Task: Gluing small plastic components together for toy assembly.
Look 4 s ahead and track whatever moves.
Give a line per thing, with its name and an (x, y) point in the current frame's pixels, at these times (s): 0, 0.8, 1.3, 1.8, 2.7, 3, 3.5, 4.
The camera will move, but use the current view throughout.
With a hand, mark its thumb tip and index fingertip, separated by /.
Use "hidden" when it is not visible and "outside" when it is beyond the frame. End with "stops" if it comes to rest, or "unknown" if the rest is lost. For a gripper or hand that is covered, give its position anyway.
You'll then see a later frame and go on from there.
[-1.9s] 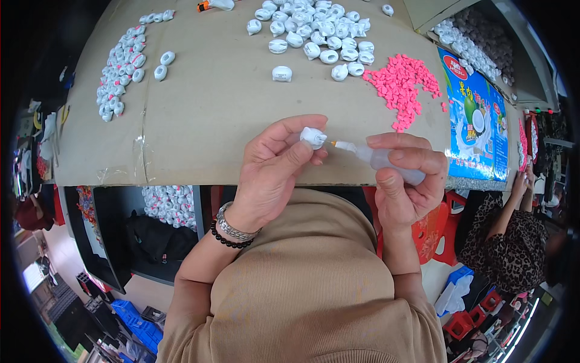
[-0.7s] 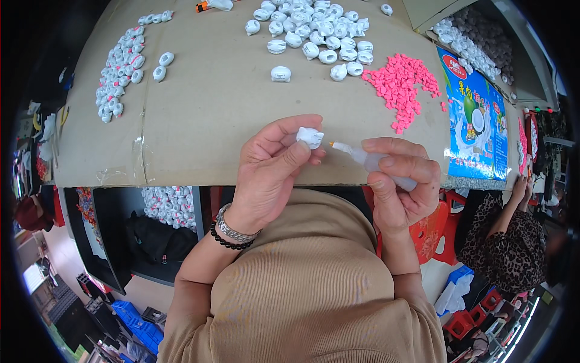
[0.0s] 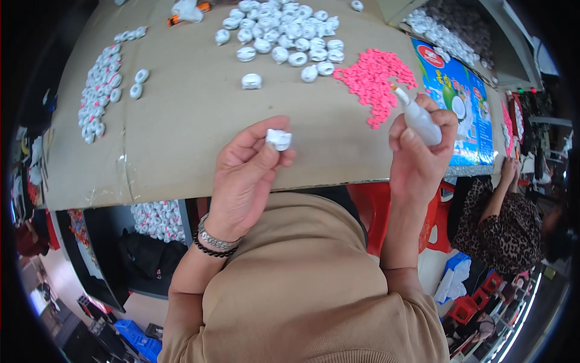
translucent glue bottle: (419, 119) (387, 131) (383, 130) (352, 165) (354, 147) (386, 141) (390, 139) (392, 141)
white plastic toy shell: (278, 139) (287, 148) (289, 149) (298, 147) (261, 140) (157, 105) (142, 119) (142, 119)
small pink plastic piece: hidden (367, 122) (361, 126) (315, 156) hidden hidden (137, 118) (137, 118)
left hand: (273, 144)/(282, 120) (278, 151)/(286, 130) (282, 153)/(288, 133) (296, 155)/(298, 133) (269, 143)/(268, 128) (171, 107)/(163, 94) (306, 87)/(287, 45) (292, 98)/(282, 81)
right hand: (408, 130)/(431, 109) (372, 129)/(380, 124) (369, 130)/(376, 123) (321, 158)/(326, 149) (314, 153)/(334, 143) (349, 139)/(365, 131) (354, 137)/(369, 132) (358, 137)/(373, 132)

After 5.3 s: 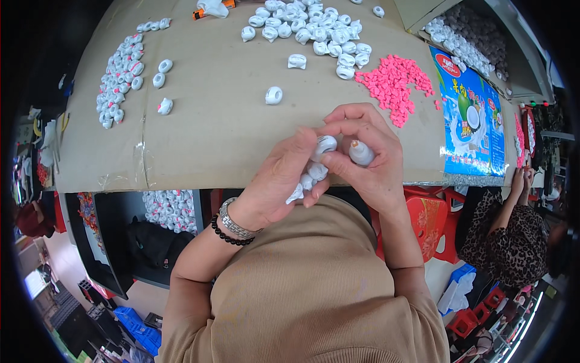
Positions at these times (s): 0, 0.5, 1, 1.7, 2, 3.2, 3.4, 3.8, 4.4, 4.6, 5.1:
translucent glue bottle: (361, 152) (366, 163) (379, 145) (384, 157) (378, 159) (374, 162) (379, 159) (446, 124) (394, 133) (406, 142) (373, 163)
white plastic toy shell: (325, 145) (339, 152) (312, 148) (304, 133) (308, 138) (305, 138) (306, 137) (304, 138) (316, 142) (320, 141) (319, 146)
bunch of white plastic toy shells: (308, 179) (312, 156) (292, 177) (287, 172) (291, 173) (289, 172) (290, 172) (287, 171) (296, 173) (300, 170) (292, 154)
small pink plastic piece: (380, 129) (380, 129) (380, 129) (380, 129) (380, 129) (380, 129) (380, 129) (380, 129) (358, 138) (350, 141) (328, 150)
left hand: (299, 120)/(336, 150) (339, 156)/(340, 157) (298, 140)/(325, 139) (290, 128)/(314, 123) (294, 133)/(317, 127) (293, 134)/(313, 127) (293, 132)/(313, 126) (287, 134)/(307, 131) (301, 137)/(319, 135) (306, 138)/(321, 133) (316, 153)/(318, 137)
right hand: (329, 154)/(328, 131) (342, 166)/(343, 142) (368, 157)/(381, 131) (378, 167)/(393, 148) (371, 166)/(385, 149) (362, 169)/(381, 154) (372, 165)/(392, 149) (430, 128)/(444, 114) (382, 131)/(387, 123) (376, 137)/(377, 132) (335, 153)/(341, 148)

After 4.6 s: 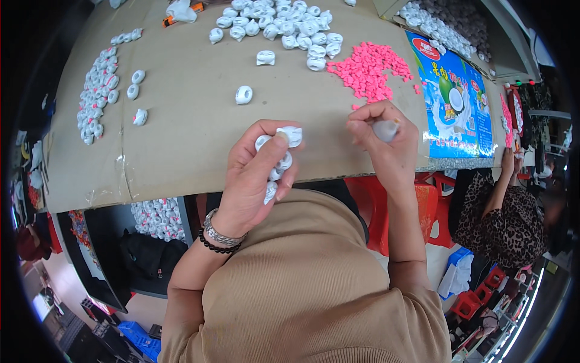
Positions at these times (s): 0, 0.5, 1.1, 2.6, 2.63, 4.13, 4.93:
translucent glue bottle: (385, 130) (350, 154) (344, 154) (353, 128) (354, 127) (361, 154) (360, 155)
white plastic toy shell: (290, 136) (291, 142) (291, 145) (146, 84) stops
bunch of white plastic toy shells: (275, 168) (266, 152) (270, 156) (267, 166) (269, 166) (282, 170) (284, 145)
small pink plastic piece: (325, 134) (302, 145) (302, 148) hidden hidden hidden hidden
left hand: (278, 135)/(295, 128) (290, 149)/(292, 132) (295, 155)/(294, 137) (259, 129)/(281, 126) (261, 131)/(283, 127) (289, 142)/(298, 125) (288, 147)/(289, 125)
right hand: (353, 128)/(354, 122) (309, 147)/(315, 141) (306, 147)/(309, 139) (343, 137)/(347, 105) (346, 137)/(349, 106) (358, 165)/(377, 150) (355, 166)/(373, 153)

